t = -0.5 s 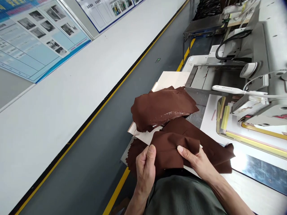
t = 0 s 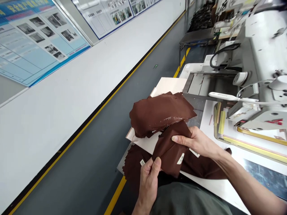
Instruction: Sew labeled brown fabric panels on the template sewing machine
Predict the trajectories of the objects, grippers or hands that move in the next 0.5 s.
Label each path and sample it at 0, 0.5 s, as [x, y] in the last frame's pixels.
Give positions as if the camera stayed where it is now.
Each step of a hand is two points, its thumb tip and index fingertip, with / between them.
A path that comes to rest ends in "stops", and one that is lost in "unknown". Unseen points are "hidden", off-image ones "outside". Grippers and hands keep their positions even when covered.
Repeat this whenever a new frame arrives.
brown fabric panel with white label: [171, 149] [159, 153]
right hand: [175, 140]/[179, 146] [145, 138]/[165, 133]

